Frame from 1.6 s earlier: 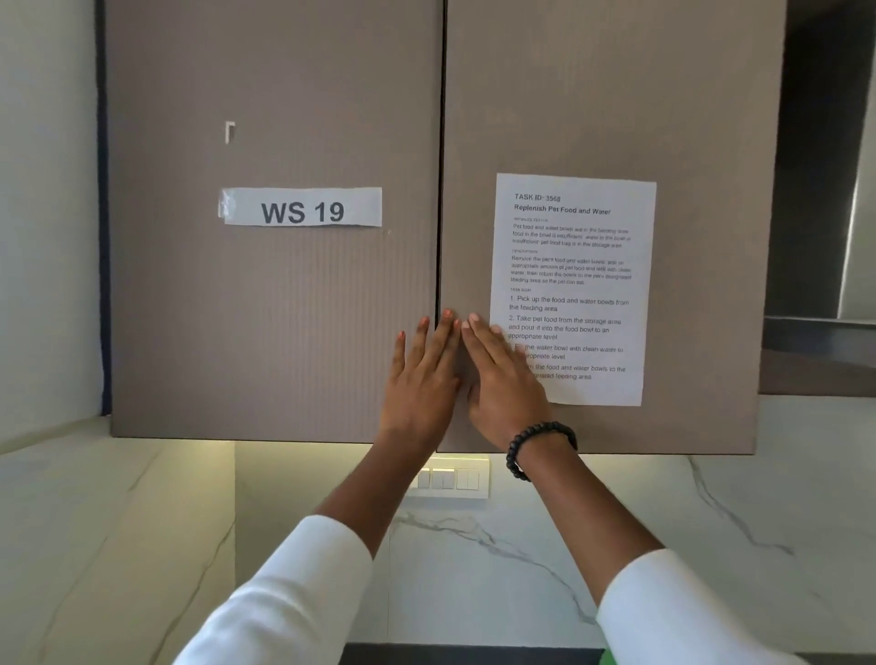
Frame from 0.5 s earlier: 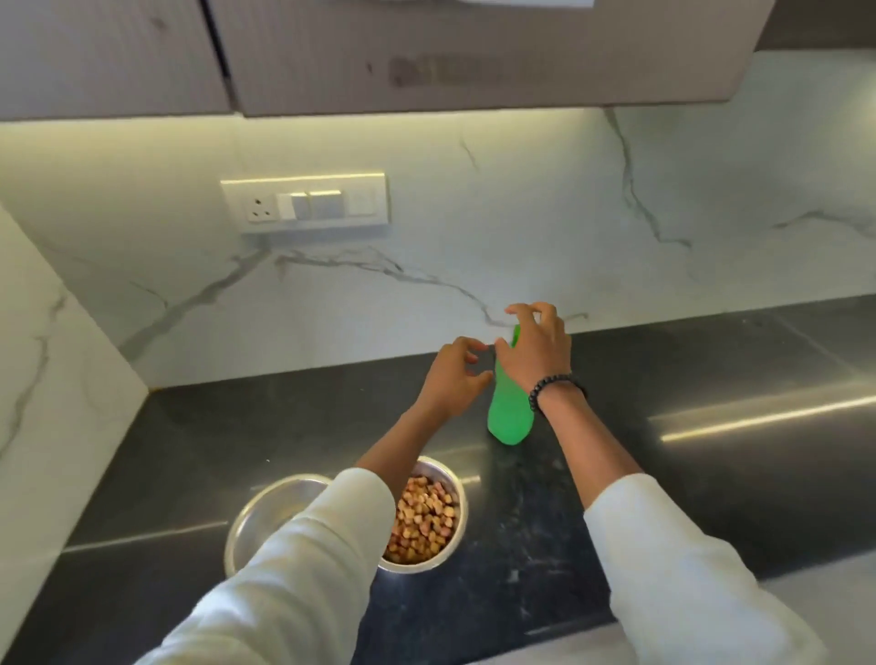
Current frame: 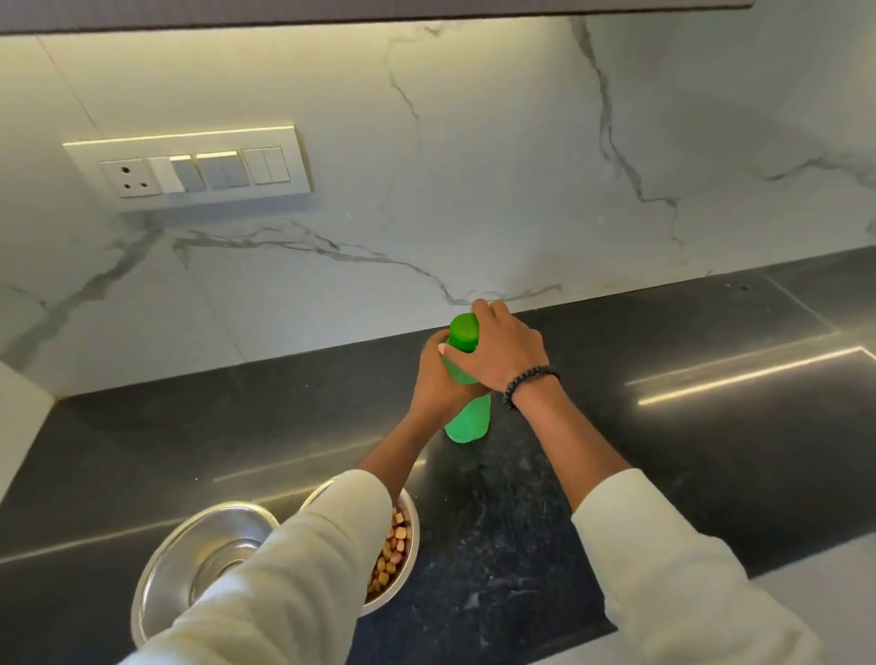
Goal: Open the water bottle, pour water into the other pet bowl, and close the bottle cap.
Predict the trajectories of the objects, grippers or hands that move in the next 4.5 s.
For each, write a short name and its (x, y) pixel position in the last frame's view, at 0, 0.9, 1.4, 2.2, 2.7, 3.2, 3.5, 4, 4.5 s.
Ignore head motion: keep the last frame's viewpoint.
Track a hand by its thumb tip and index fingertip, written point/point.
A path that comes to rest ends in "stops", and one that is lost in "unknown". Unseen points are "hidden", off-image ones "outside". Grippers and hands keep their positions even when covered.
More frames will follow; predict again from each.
green plastic water bottle: (467, 388) (160, 438) (92, 487) (72, 491) (90, 463) (176, 425) (230, 436) (273, 458) (273, 454)
green bottle cap: (464, 330) (104, 340) (56, 393) (243, 422) (274, 461) (278, 474) stops
steel pet water bowl: (208, 576) (208, 576) (208, 576) (208, 576) (208, 576) (208, 576) (208, 576) (207, 585) (190, 582)
left hand: (498, 386)/(460, 336) (197, 408)/(138, 357) (145, 457)/(70, 394) (123, 480)/(55, 408) (135, 451)/(51, 408) (173, 421)/(133, 381) (149, 534)/(133, 525) (166, 615)/(146, 593) (150, 615)/(125, 590)
right hand: (440, 346)/(472, 313) (69, 372)/(95, 314) (53, 410)/(70, 331) (203, 433)/(234, 405) (260, 486)/(271, 446) (177, 466)/(172, 366) (260, 479)/(214, 404) (279, 503)/(217, 462) (288, 488)/(212, 466)

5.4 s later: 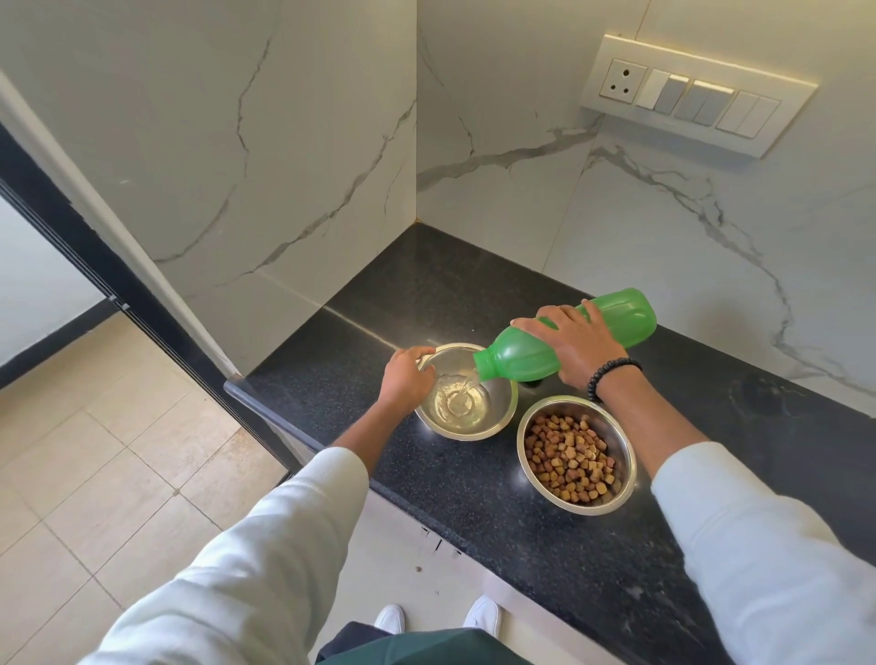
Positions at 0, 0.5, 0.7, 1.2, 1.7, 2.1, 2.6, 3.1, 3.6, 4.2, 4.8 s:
green plastic water bottle: (565, 339) (566, 328) (563, 325) (552, 317) (546, 315) (550, 318) (553, 294) (520, 251) (537, 270) (595, 296) (613, 321)
green bottle cap: (532, 371) (532, 371) (532, 371) (532, 371) (532, 371) (532, 371) (532, 367) (531, 363) (605, 233) (637, 216) (663, 248)
left hand: (428, 365)/(431, 348) (427, 364)/(430, 349) (427, 366)/(431, 351) (420, 366)/(427, 353) (424, 363)/(431, 351) (428, 363)/(431, 352) (560, 310)/(526, 269) (549, 257)/(505, 211) (564, 281)/(533, 226) (621, 304)/(597, 246) (648, 329)/(626, 266)
right hand: (561, 372)/(518, 322) (560, 363)/(514, 312) (559, 361)/(510, 311) (539, 347)/(493, 308) (529, 350)/(483, 317) (536, 354)/(494, 308) (523, 308)/(573, 255) (534, 369)/(529, 324) (590, 222)/(603, 216) (614, 224)/(655, 205) (627, 245)/(663, 225)

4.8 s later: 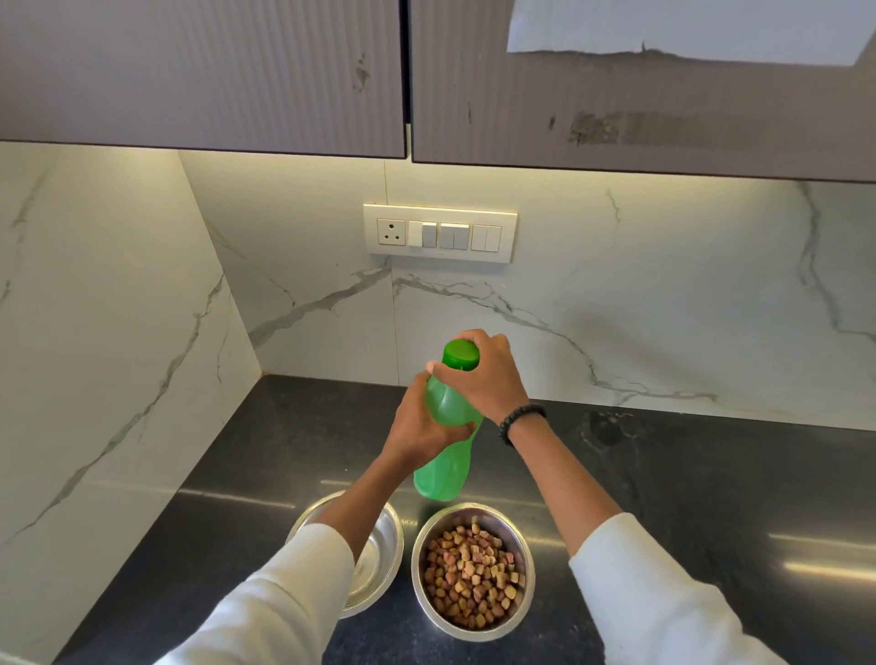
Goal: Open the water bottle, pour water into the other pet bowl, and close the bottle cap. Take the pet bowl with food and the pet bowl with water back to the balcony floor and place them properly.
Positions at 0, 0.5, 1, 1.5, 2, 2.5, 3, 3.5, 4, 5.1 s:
green plastic water bottle: (449, 429) (469, 427) (493, 420) (499, 421) (535, 420) (556, 413) stops
green bottle cap: (461, 355) (477, 355) (504, 350) (509, 354) (558, 357) (569, 359) (568, 356) (570, 355) (569, 364) (569, 364)
left hand: (477, 427)/(443, 376) (495, 424)/(461, 375) (519, 418)/(487, 371) (521, 419)/(491, 370) (566, 424)/(533, 371) (582, 418)/(552, 372) (581, 419)/(547, 371) (584, 419)/(547, 370) (557, 415)/(523, 370) (317, 568)/(310, 543)
right hand: (429, 365)/(453, 338) (460, 370)/(462, 336) (481, 368)/(496, 338) (512, 359)/(513, 330) (539, 361)/(550, 336) (547, 367)/(575, 346) (556, 360)/(578, 342) (559, 358)/(588, 348) (579, 358)/(592, 349) (512, 594)/(516, 566)

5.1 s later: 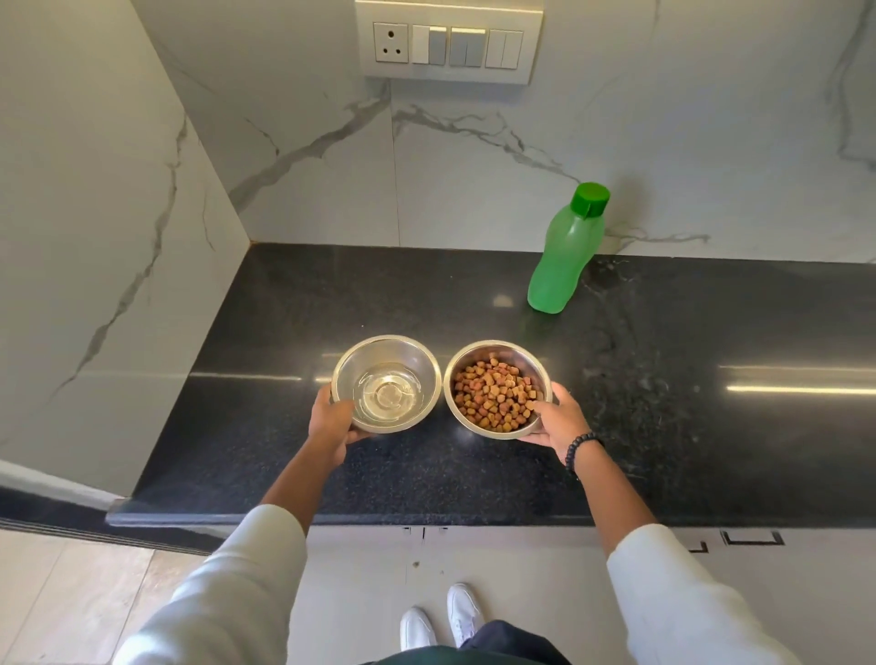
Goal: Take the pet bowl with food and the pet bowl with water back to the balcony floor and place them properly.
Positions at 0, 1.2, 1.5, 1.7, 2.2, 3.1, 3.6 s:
steel pet water bowl: (387, 384) (55, 562) outside outside outside outside outside
steel bowl of pet food: (497, 389) (230, 418) (51, 557) outside outside outside outside
left hand: (358, 401)/(346, 384) (1, 656)/outside outside outside outside outside outside
right hand: (533, 405)/(534, 385) (279, 411)/(263, 388) (106, 535)/(76, 519) outside outside outside outside/(43, 658)

